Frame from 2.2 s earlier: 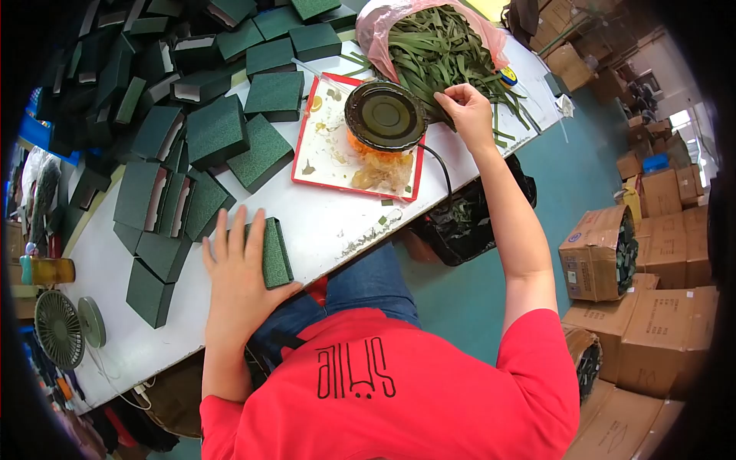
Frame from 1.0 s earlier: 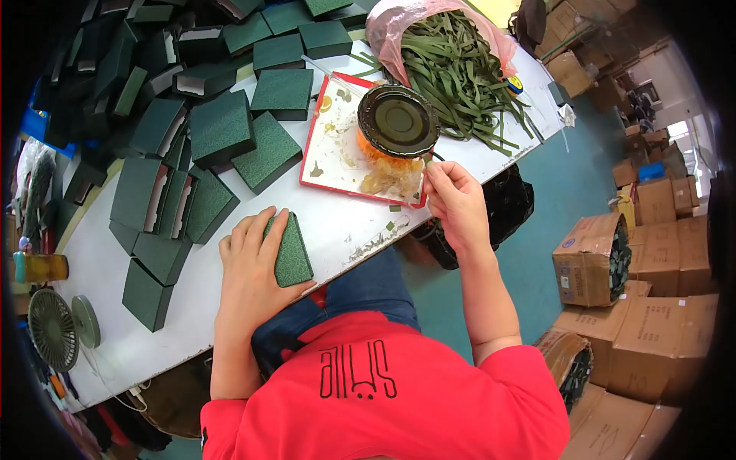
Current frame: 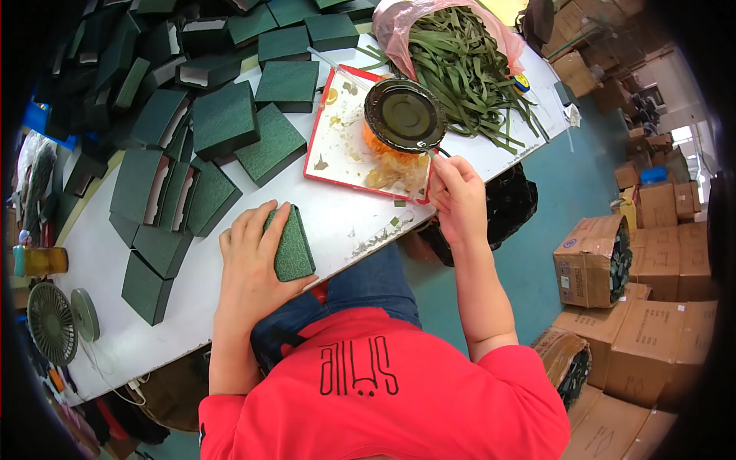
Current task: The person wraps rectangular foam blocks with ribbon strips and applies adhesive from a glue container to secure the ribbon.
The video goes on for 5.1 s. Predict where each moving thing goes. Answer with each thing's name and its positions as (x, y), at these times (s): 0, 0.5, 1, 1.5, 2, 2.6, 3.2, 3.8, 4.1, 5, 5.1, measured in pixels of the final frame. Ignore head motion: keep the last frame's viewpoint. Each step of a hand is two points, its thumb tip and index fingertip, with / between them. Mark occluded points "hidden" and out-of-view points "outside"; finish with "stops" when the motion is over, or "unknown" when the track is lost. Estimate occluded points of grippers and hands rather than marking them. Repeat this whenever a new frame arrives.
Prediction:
dark green textured box: (289, 243) (313, 262) (315, 266) (313, 256) (319, 259) (299, 264) (351, 259) (335, 259) (336, 270) (333, 268) (339, 272)
olive green ribbon strip: (432, 190) (344, 275) (343, 285) (347, 268) (374, 257) (392, 247) (411, 222) (402, 268) (395, 296) (377, 270) (373, 283)
left hand: (304, 279)/(286, 208) (328, 301)/(318, 215) (329, 306)/(323, 221) (325, 289)/(319, 218) (337, 295)/(318, 215) (317, 301)/(293, 226) (361, 298)/(360, 221) (347, 301)/(337, 212) (350, 313)/(341, 214) (337, 301)/(342, 221) (342, 306)/(352, 227)
right hand: (436, 160)/(439, 170) (344, 279)/(353, 283) (338, 285)/(357, 290) (345, 261)/(350, 266) (403, 237)/(380, 229) (448, 195)/(435, 192) (437, 148)/(430, 161) (416, 199)/(413, 210) (367, 245)/(375, 256) (367, 234)/(369, 253) (359, 244)/(364, 260)

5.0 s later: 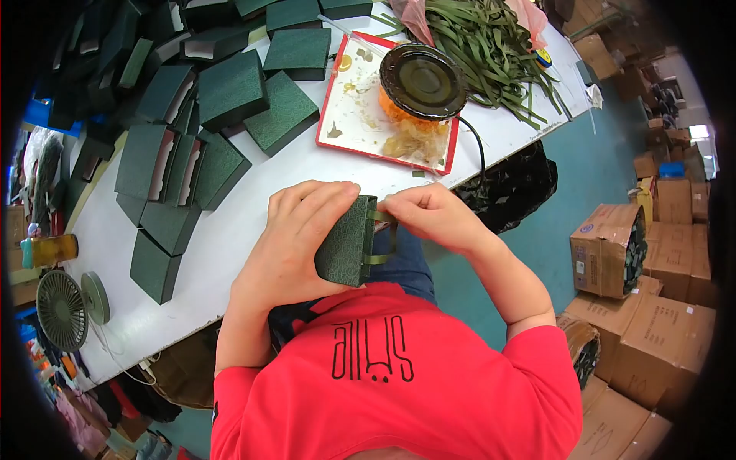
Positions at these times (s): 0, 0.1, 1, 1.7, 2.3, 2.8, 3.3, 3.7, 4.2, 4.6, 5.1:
dark green textured box: (346, 240) (353, 245) (278, 224) (306, 227) (283, 220) (284, 221) (286, 220) (289, 219) (313, 232) (318, 240) (306, 222)
olive green ribbon strip: (393, 244) (389, 258) (260, 167) (307, 210) (286, 224) (288, 226) (288, 229) (288, 231) (304, 243) (312, 252) (300, 238)
olive green ribbon strip: hidden hidden (488, 101) (484, 195) (450, 158) (449, 157) (448, 156) (451, 161) (342, 253) (347, 257) (358, 234)
left hand: (349, 276)/(356, 190) (355, 282)/(367, 197) (248, 228)/(233, 225) (310, 273)/(320, 249) (302, 256)/(298, 192) (304, 257)/(298, 195) unknown
right hand: (383, 205)/(385, 226) (375, 215)/(380, 233) (495, 95)/(501, 99) (488, 195)/(488, 204) (460, 140)/(448, 137) (453, 122)/(451, 136) (449, 117)/(456, 139) (459, 135)/(462, 152) (341, 252)/(349, 261) (339, 257)/(360, 269) (400, 188)/(381, 180)

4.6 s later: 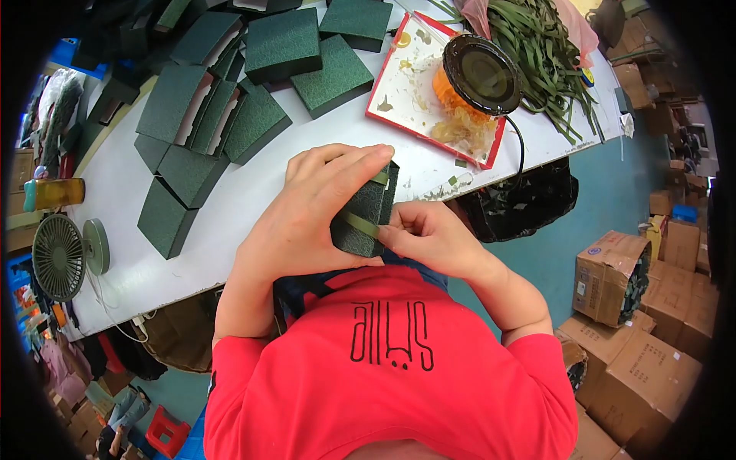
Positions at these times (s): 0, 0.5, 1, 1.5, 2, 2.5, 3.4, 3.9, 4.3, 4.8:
dark green textured box: (363, 210) (354, 190) (358, 186) (349, 196) (357, 204) (392, 202) (381, 202) (385, 213) (383, 221) (371, 215)
olive green ribbon strip: (355, 222) (344, 205) (344, 209) (333, 218) (344, 224) (381, 225) (367, 222) (373, 233) (374, 239) (363, 232)
olive green ribbon strip: (385, 233) (407, 211) (406, 207) (436, 202) (450, 201) (475, 190) (460, 230) (446, 234) (439, 235) (440, 223)
left hand: (366, 253)/(389, 155) (364, 231)/(370, 137) (377, 226)/(368, 128) (364, 244)/(355, 143) (363, 250)/(368, 154) (392, 249)/(413, 159) (388, 251)/(402, 147) (390, 261)/(414, 158) (383, 261)/(415, 172) (373, 257)/(400, 166)
right hand: (377, 233)/(395, 248) (454, 172)/(434, 161) (391, 259)/(383, 262) (497, 185)/(478, 169) (519, 155)/(507, 148) (514, 118)/(500, 130) (473, 170)/(464, 182) (414, 187)/(416, 205) (406, 196)/(419, 215) (432, 163)/(412, 176)

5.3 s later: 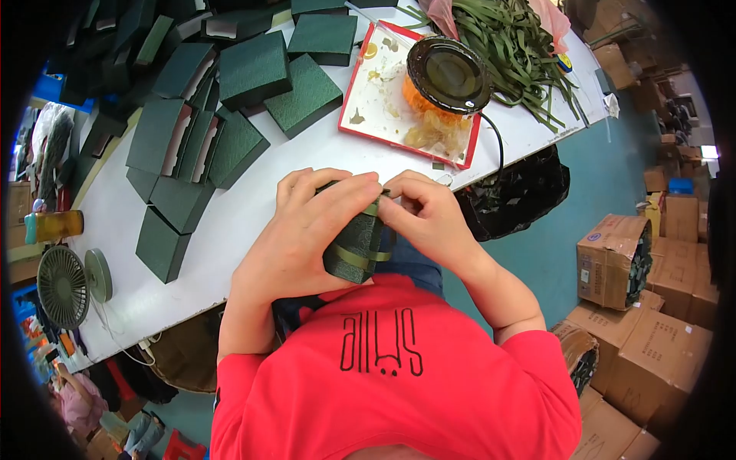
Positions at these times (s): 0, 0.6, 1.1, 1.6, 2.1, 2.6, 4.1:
dark green textured box: (354, 236) (360, 231) (248, 257) (166, 360) hidden hidden hidden
dark green textured box: (162, 245) (162, 245) (162, 245) (162, 245) (162, 234) (158, 232) (298, 210)
olive green ribbon strip: (348, 255) (357, 252) (235, 272) hidden hidden hidden hidden
olive green ribbon strip: (389, 247) (396, 206) (353, 226) (179, 335) hidden hidden hidden
olive green ribbon strip: hidden hidden hidden hidden (530, 101) (516, 87) (480, 173)
left hand: (357, 272)/(377, 188) (362, 256)/(380, 184) (283, 303)/(254, 225) (189, 363)/(162, 347) (165, 244)/(141, 229) (164, 242)/(141, 226) (298, 259)/(299, 197)
right hand: (378, 202)/(384, 206) (369, 245)/(380, 248) (508, 153)/(504, 149) (565, 138)/(553, 136) (550, 101)/(547, 102) (530, 69)/(531, 84) (492, 147)/(484, 147)

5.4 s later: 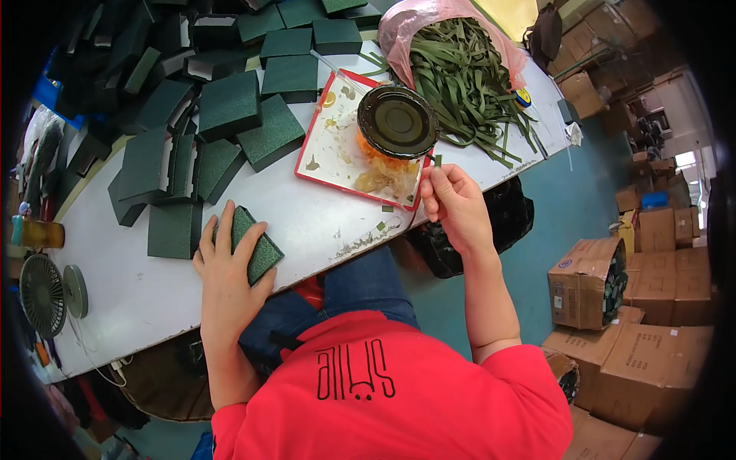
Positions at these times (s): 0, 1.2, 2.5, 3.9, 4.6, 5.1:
dark green textured box: (250, 244) (270, 247) (300, 260) (296, 262) (321, 257) (318, 265)
olive green ribbon strip: (421, 198) (412, 213) (325, 271) (392, 241) (397, 231) (379, 290)
left hand: (263, 274)/(261, 229) (288, 281)/(251, 209) (302, 291)/(291, 219) (309, 298)/(291, 219) (327, 290)/(322, 212) (324, 298)/(317, 213)
right hand: (436, 167)/(424, 173) (414, 190)/(406, 207) (324, 269)/(326, 279) (440, 174)/(428, 175) (424, 153)/(418, 168) (373, 238)/(372, 246)

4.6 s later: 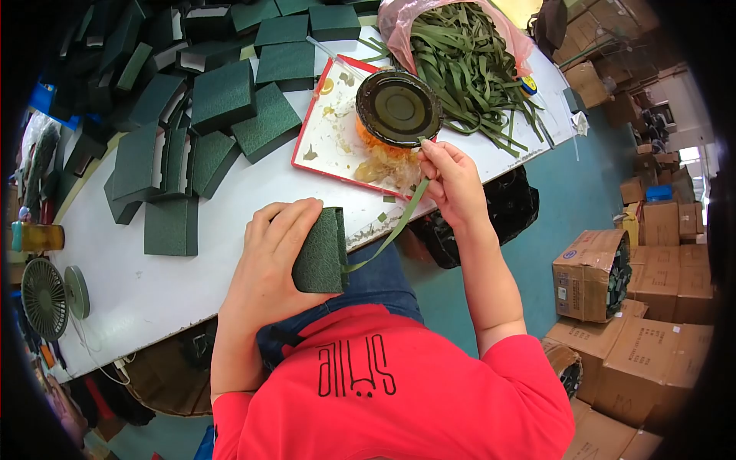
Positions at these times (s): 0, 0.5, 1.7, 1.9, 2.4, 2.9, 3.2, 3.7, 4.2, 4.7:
dark green textured box: (320, 251) (312, 261) (310, 263) (318, 266) (256, 231) (261, 241) (222, 236) (239, 246) (245, 240) (252, 242)
olive green ribbon strip: (399, 224) (380, 287) (368, 269) (358, 285) (334, 191) (251, 165) (248, 190) (246, 234) (249, 254) (255, 255)
olive green ribbon strip: hidden hidden hidden hidden hidden (476, 103) (487, 105) (422, 190) (420, 178) (422, 187)
left hand: (326, 286)/(319, 205) (323, 294)/(312, 207) (316, 297)/(311, 211) (322, 299)/(325, 219) (276, 265)/(258, 197) (225, 240)/(218, 243) (249, 262)/(225, 279) (261, 287)/(263, 219) (261, 276)/(247, 210) (269, 275)/(253, 210)
right hand: (427, 141)/(420, 157) (373, 232)/(372, 240) (365, 217)/(354, 215) (346, 239)/(349, 246) (460, 154)/(455, 150) (476, 94)/(482, 89) (491, 92)/(493, 89) (427, 165)/(422, 170) (422, 143)/(419, 157) (426, 149)/(428, 162)

